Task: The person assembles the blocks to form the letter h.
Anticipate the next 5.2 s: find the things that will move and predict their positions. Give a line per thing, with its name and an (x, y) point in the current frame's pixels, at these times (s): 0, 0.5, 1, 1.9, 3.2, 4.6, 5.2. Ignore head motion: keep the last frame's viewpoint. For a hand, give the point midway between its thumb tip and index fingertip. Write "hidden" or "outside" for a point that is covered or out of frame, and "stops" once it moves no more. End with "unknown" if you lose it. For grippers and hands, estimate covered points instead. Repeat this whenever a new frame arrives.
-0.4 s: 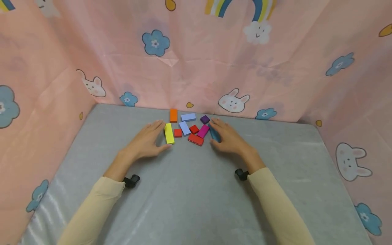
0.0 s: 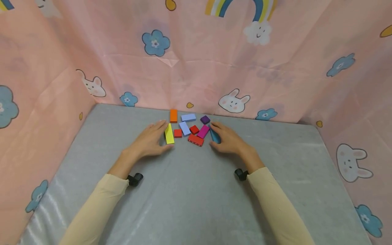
long yellow block: (169, 133) (169, 134) (169, 135) (162, 147) (173, 191) (180, 206) (180, 206)
long teal blue block: (215, 135) (215, 138) (213, 139) (212, 143) (196, 152) (184, 164) (181, 171)
left hand: (176, 135) (177, 135) (176, 136) (171, 147) (183, 191) (188, 209) (187, 209)
right hand: (215, 134) (217, 137) (217, 138) (216, 142) (200, 151) (188, 164) (185, 172)

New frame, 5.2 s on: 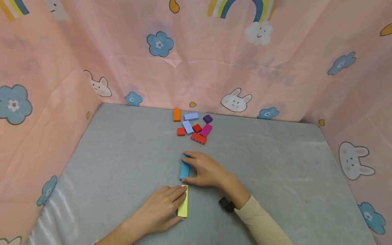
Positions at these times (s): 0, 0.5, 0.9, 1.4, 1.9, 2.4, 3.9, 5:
left hand: (191, 205) (191, 205) (191, 205) (190, 205) (190, 205) (193, 196) (192, 189) (191, 189)
right hand: (188, 169) (188, 169) (187, 172) (187, 172) (188, 173) (193, 165) (202, 146) (199, 144)

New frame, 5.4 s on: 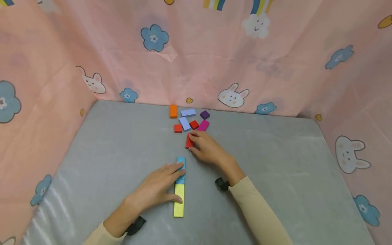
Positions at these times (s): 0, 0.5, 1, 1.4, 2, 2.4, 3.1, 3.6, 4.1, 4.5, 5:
red rectangular block: (189, 142) (183, 144) (181, 148) stops
right hand: (195, 142) (188, 145) (187, 149) (186, 151) (185, 151) (185, 151) (184, 141) (184, 133) (188, 126) (187, 125) (187, 129)

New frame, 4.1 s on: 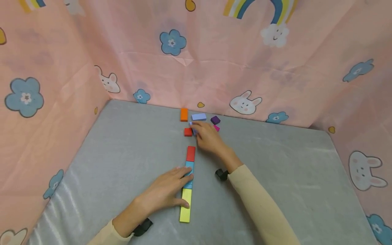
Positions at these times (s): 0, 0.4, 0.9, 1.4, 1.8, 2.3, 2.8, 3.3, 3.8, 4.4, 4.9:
lavender rectangular block: (194, 128) (193, 128) (193, 133) (192, 137) stops
right hand: (199, 129) (198, 129) (197, 133) (196, 137) (196, 138) (196, 140) (196, 140) (196, 140) (196, 140) (192, 134) (187, 134)

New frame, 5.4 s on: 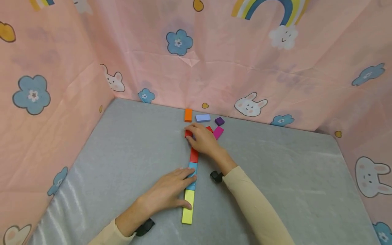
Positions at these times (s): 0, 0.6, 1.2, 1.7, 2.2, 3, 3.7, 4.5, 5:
magenta rectangular block: (218, 133) (218, 133) (217, 134) (217, 135) (217, 145) (220, 183) (223, 203) (226, 216) (229, 215)
right hand: (191, 133) (203, 129) (219, 132) (220, 134) (221, 144) (222, 181) (225, 202) (227, 216) (231, 214)

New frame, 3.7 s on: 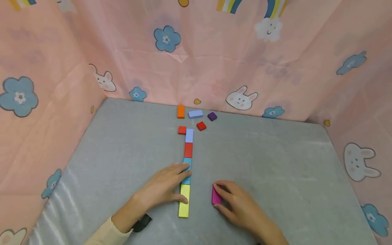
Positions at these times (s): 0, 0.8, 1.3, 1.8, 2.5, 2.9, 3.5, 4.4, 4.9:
magenta rectangular block: (216, 195) (220, 207) (223, 207) stops
right hand: (219, 195) (222, 207) (226, 206) (228, 207) (227, 207) (229, 207) (229, 207) (232, 193) (232, 174)

